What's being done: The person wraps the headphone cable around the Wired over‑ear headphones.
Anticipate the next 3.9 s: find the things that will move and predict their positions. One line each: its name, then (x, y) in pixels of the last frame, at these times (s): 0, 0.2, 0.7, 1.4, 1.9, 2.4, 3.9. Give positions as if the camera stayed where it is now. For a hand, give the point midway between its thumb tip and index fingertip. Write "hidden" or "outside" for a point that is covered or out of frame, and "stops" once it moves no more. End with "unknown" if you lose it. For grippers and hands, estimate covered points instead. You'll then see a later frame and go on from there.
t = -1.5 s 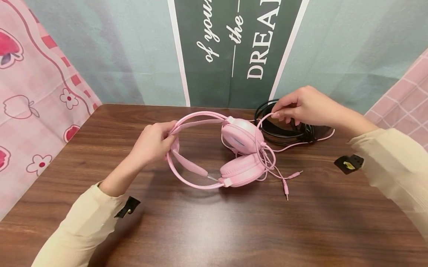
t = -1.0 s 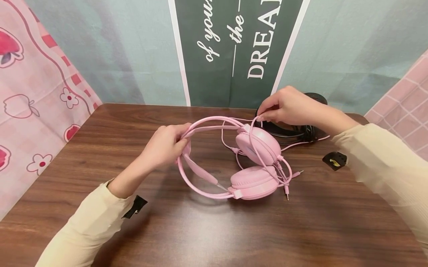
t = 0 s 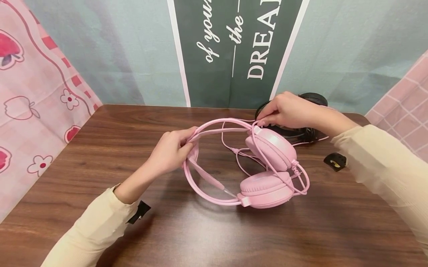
pink wired over-ear headphones: (247, 165) (246, 165) (240, 160) (221, 125) (207, 111) (208, 111) (204, 106)
left hand: (201, 140) (199, 140) (190, 139) (173, 137) (168, 137) (171, 138) (171, 133)
right hand: (264, 125) (270, 124) (285, 120) (303, 124) (300, 132) (301, 139) (271, 154)

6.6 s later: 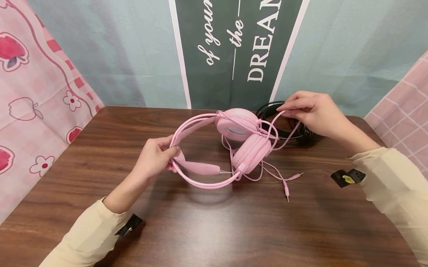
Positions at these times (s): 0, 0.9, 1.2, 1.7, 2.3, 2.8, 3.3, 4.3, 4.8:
pink wired over-ear headphones: (229, 147) (238, 160) (242, 162) (245, 165) (248, 169) (248, 170) (249, 172) (252, 172) (248, 167)
left hand: (182, 144) (191, 152) (195, 152) (198, 153) (201, 155) (201, 156) (203, 155) (207, 154) (200, 153)
right hand: (288, 111) (293, 107) (287, 106) (282, 109) (274, 111) (274, 113) (271, 111) (267, 119) (280, 126)

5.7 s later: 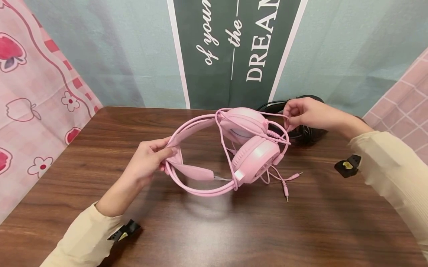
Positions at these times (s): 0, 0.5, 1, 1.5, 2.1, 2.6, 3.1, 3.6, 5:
pink wired over-ear headphones: (231, 148) (226, 147) (218, 138) (209, 130) (207, 128) (202, 120) (202, 117) stops
left hand: (180, 146) (178, 145) (168, 142) (161, 143) (161, 144) (158, 143) (161, 142) (163, 141) (165, 138)
right hand: (294, 121) (294, 129) (300, 130) (305, 130) (308, 133) (305, 132) (290, 148) (275, 162) (274, 166)

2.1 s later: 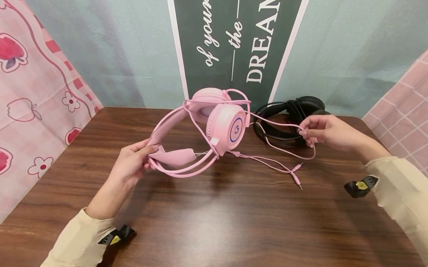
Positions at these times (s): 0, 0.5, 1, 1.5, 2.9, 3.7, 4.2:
pink wired over-ear headphones: (207, 129) (202, 121) (202, 118) (201, 114) (203, 117) (214, 125) (223, 134)
left hand: (161, 145) (158, 144) (162, 143) (164, 142) (166, 139) (173, 138) (180, 142)
right hand: (307, 135) (305, 134) (289, 149) (275, 163) (274, 167) (263, 137) (261, 130)

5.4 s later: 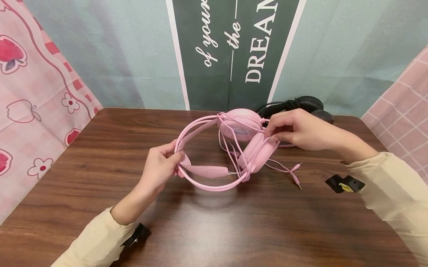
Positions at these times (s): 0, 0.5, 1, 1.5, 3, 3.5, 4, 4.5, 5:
pink wired over-ear headphones: (233, 146) (235, 152) (236, 154) (237, 155) (242, 159) (243, 164) (244, 166) (245, 167) (248, 172)
left hand: (187, 149) (188, 152) (190, 155) (191, 156) (194, 156) (194, 157) (194, 158) (196, 158) (200, 157)
right hand: (275, 139) (282, 137) (289, 124) (292, 121) (278, 105) (272, 99) (270, 106) (266, 109) (258, 112)

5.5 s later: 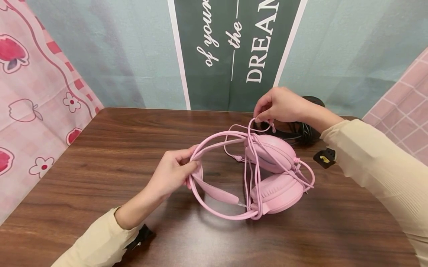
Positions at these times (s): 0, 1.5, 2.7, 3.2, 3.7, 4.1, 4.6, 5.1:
pink wired over-ear headphones: (253, 175) (246, 167) (240, 156) (228, 134) (226, 133) (226, 133) (222, 130) (218, 123)
left hand: (204, 157) (193, 157) (187, 154) (175, 148) (174, 148) (175, 148) (173, 145) (172, 145)
right hand: (261, 119) (279, 119) (288, 125) (294, 127) (296, 122) (298, 121) (295, 125) (295, 125)

